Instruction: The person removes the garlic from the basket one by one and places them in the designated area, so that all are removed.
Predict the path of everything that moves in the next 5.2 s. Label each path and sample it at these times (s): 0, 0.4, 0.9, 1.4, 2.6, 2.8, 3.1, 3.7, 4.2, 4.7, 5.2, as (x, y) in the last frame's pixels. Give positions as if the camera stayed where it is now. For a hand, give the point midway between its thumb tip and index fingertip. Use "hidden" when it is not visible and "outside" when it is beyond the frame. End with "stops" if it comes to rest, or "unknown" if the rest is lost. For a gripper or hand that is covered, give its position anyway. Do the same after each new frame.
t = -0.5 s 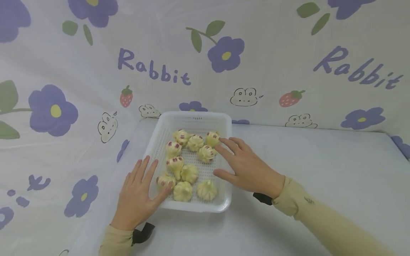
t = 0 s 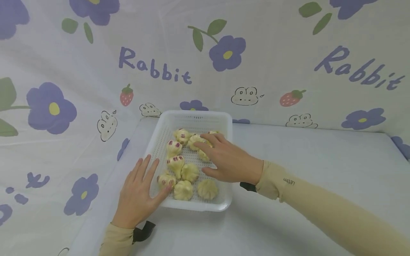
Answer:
plain pale garlic bulb: (190, 172) (190, 172) (190, 172) (186, 174) (186, 170) (185, 167) (183, 160) (201, 141) (232, 134) (251, 134) (249, 138)
right hand: (203, 154) (193, 157) (190, 160) (191, 162) (189, 166) (187, 163) (186, 159) (202, 143) (229, 135) (246, 133) (245, 137)

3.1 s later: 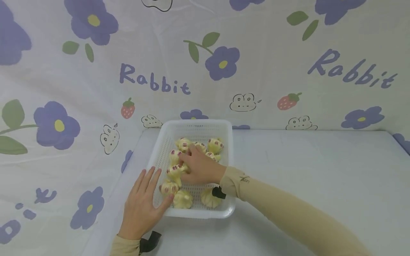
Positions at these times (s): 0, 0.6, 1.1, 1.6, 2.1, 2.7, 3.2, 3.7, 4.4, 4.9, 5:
plain pale garlic bulb: (185, 168) (202, 149) (232, 140) (250, 139) (249, 142) (246, 145) (246, 147) (246, 147) (246, 151) stops
right hand: (188, 167) (203, 150) (229, 141) (245, 138) (245, 142) (243, 143) (243, 143) (244, 144) (244, 138) (232, 139) (229, 142)

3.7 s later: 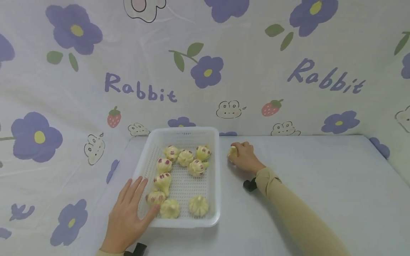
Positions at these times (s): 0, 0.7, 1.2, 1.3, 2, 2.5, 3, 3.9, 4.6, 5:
right hand: (232, 149) (231, 143) (219, 144) (215, 147) (199, 171) (192, 187) (192, 198) (193, 204) stops

